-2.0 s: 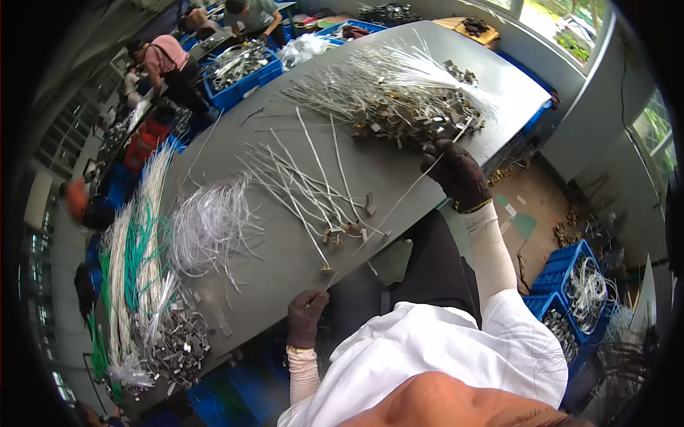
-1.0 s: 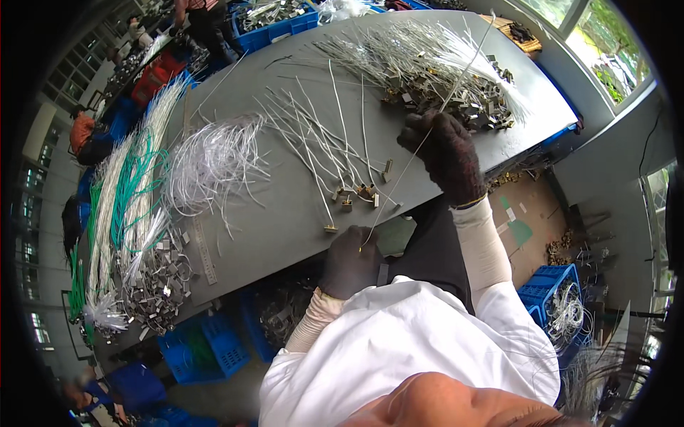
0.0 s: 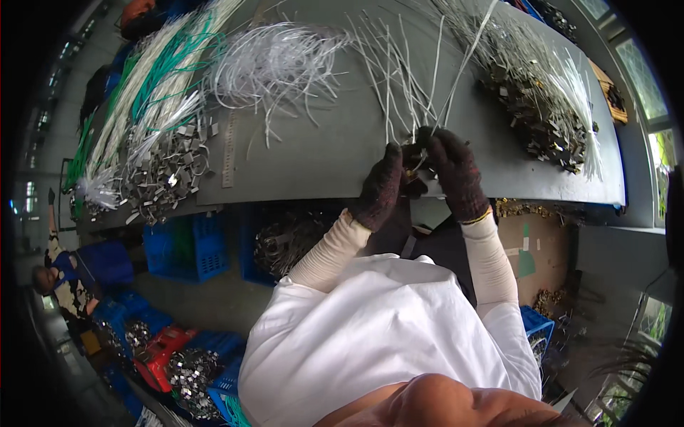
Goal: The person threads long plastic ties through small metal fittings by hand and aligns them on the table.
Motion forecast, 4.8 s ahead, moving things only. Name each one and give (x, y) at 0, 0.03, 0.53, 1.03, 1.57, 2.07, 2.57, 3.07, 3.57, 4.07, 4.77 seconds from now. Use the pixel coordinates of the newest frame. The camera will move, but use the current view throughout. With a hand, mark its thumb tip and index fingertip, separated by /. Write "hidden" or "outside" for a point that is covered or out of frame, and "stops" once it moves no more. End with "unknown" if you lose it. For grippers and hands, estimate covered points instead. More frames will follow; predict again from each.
long thin tie with metal fitting: (454, 85) (450, 72) (398, 81) (398, 81) hidden hidden hidden hidden hidden hidden hidden
long thin tie with metal fitting: hidden hidden hidden hidden hidden (492, 133) (447, 157) (466, 159) (459, 167) (489, 143) (459, 101)
clear plastic sleeve: hidden hidden (309, 108) (421, 157) (535, 236) (511, 199) (505, 124) (552, 147) (542, 152) (517, 122) (476, 72)
left hand: (399, 148)/(414, 149) (399, 144)/(411, 142) (310, 126)/(305, 128) (442, 193)/(439, 186) (526, 127)/(519, 123) (483, 190)/(484, 191) (364, 223)/(366, 220) (348, 206)/(347, 203) (352, 210)/(352, 210) (414, 199)/(419, 179) (400, 163)/(421, 155)
right hand: (430, 143)/(427, 130) (433, 135)/(432, 120) (426, 174)/(423, 165) (439, 188)/(436, 172) (537, 241)/(531, 233) (515, 201)/(505, 196) (512, 136)/(503, 125) (582, 155)/(573, 142) (545, 163)/(550, 149) (468, 179)/(456, 169) (411, 180)/(407, 165)

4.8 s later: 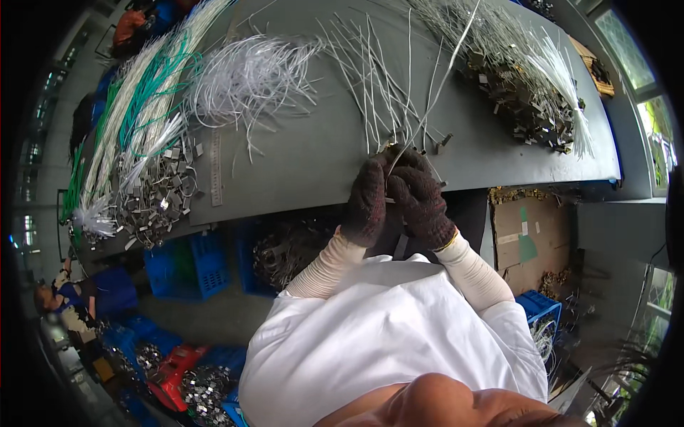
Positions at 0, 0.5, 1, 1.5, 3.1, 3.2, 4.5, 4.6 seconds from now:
long thin tie with metal fitting: (436, 94) (456, 96) (386, 80) stops
long thin tie with metal fitting: hidden hidden hidden hidden (444, 167) (453, 161) (464, 163) (460, 160)
clear plastic sleeve: (451, 62) (478, 75) (391, 63) stops
clear plastic sleeve: hidden hidden (244, 134) (399, 152) (533, 122) (543, 120) (551, 149) (545, 140)
left hand: (379, 165)/(401, 154) (369, 145)/(392, 148) (246, 146)/(242, 150) (409, 159)/(414, 156) (341, 241)/(342, 232) (340, 238)/(340, 231) (332, 213)/(328, 213) (331, 213)/(328, 214)
right hand: (393, 181)/(387, 166) (397, 138)/(387, 133) (400, 169)/(397, 164) (404, 180)/(398, 171) (521, 123)/(509, 117) (534, 121)/(523, 114) (562, 141)/(553, 133) (550, 137)/(548, 129)

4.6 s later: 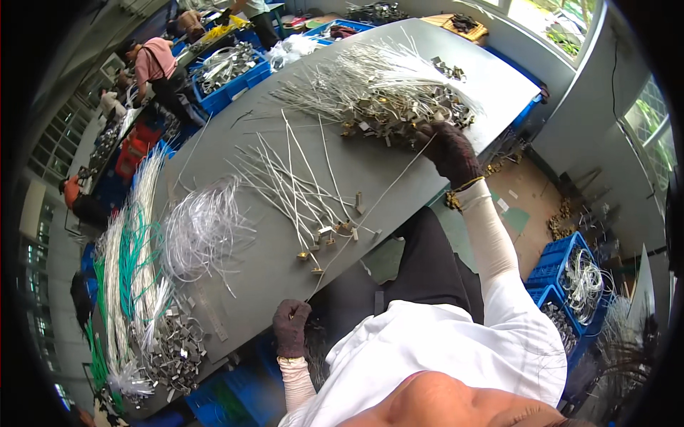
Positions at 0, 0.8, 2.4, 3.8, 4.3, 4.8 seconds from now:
long thin tie with metal fitting: (374, 208) (376, 203) (360, 195) hidden hidden hidden
clear plastic sleeve: (435, 135) (425, 124) (376, 118) hidden hidden hidden
clear plastic sleeve: hidden hidden hidden (332, 178) (464, 148) (438, 161)
left hand: (307, 306)/(306, 307) (331, 302)/(331, 301) (334, 281)/(352, 277) (342, 236)/(345, 234) (399, 118)/(381, 123) (370, 258)/(371, 254)
right hand: (436, 129)/(431, 124) (432, 110)/(416, 111) (352, 202)/(342, 203) (348, 252)/(344, 248) (449, 198)/(442, 199) (414, 204)/(405, 207)

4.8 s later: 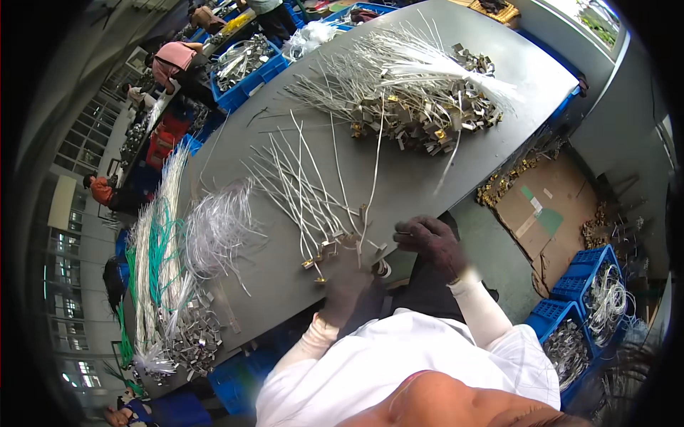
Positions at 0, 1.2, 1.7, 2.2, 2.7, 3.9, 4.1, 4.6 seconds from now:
long thin tie with metal fitting: (375, 176) (360, 247) (360, 249) (366, 246) (333, 232) (299, 219) (256, 209) (256, 209)
clear plastic sleeve: (446, 174) (443, 148) (446, 161) (425, 159) (327, 183) (281, 199) (239, 205) (239, 205)
left hand: (367, 277)/(369, 271) (312, 318)/(315, 319) (305, 317)/(308, 317) (322, 317)/(327, 319) (345, 310)/(349, 312) (302, 271)/(322, 258) (274, 257)/(265, 256) (266, 269)/(273, 269)
right hand: (414, 224)/(407, 225) (450, 132)/(439, 129) (442, 157)/(438, 147) (421, 174)/(406, 169) (357, 242)/(347, 244) (314, 263)/(309, 255) (315, 231)/(315, 218) (329, 278)/(323, 271)

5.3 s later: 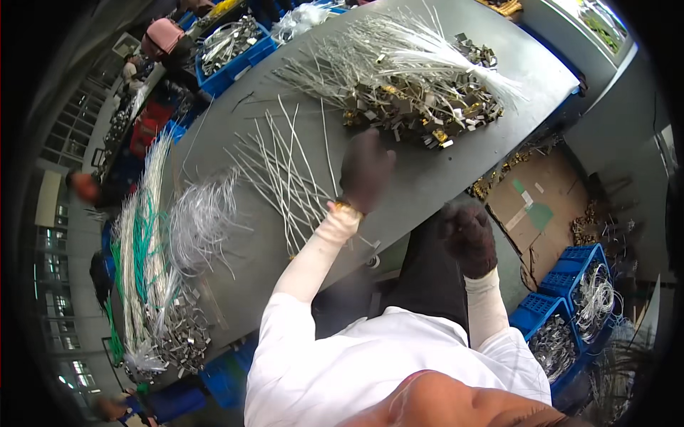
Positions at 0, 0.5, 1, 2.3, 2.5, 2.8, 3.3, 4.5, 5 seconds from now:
long thin tie with metal fitting: hidden (399, 103) (378, 180) (347, 228) (344, 229) (346, 230) (350, 232) (373, 200) (288, 158)
clear plastic sleeve: (369, 242) (468, 209) (405, 201) (423, 140) (418, 144) (413, 154) (414, 152) (398, 162) (286, 128)
left hand: (393, 155)/(375, 133) (395, 160)/(396, 137) (364, 276)/(354, 262) (293, 320)/(296, 323) (291, 320)/(292, 321) (292, 320)/(290, 320) (297, 318)/(294, 319) (298, 299)/(314, 278) (275, 253)/(270, 247)
right hand: (469, 220)/(462, 219) (452, 217)/(445, 220) (367, 236)/(365, 221) (417, 143)/(413, 134) (423, 142)/(416, 129) (417, 155)/(410, 144) (407, 159)/(403, 146) (331, 276)/(313, 260) (304, 253)/(303, 246)

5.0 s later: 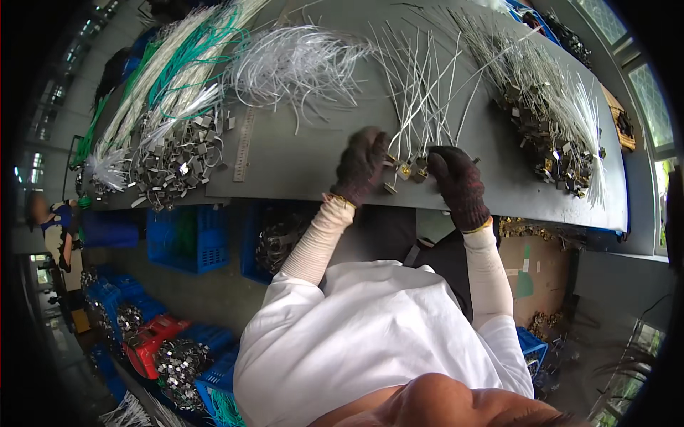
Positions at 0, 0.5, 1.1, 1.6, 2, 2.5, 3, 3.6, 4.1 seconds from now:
long thin tie with metal fitting: (465, 83) (446, 105) hidden hidden hidden hidden hidden hidden hidden
long thin tie with metal fitting: hidden hidden hidden hidden (531, 157) (472, 171) (468, 173) (476, 176) (487, 182)
clear plastic sleeve: (486, 66) (457, 93) hidden hidden hidden hidden hidden hidden hidden
clear plastic sleeve: hidden (325, 112) (470, 191) (578, 257) (543, 233) (503, 162) (546, 154) (552, 163) (552, 168)
left hand: (383, 140)/(376, 131) (339, 128)/(338, 131) (484, 153)/(478, 159) (543, 164)/(547, 146) (504, 182)/(503, 170) (371, 219)/(373, 215) (341, 210)/(342, 207) (340, 208)/(341, 206) (359, 217)/(361, 219)
right hand: (433, 163)/(430, 155) (421, 203)/(420, 193) (459, 211)/(457, 198) (560, 262)/(554, 246) (527, 229)/(519, 223) (480, 165)/(474, 157) (565, 157)/(557, 148) (565, 164)/(559, 154) (545, 172)/(537, 167)

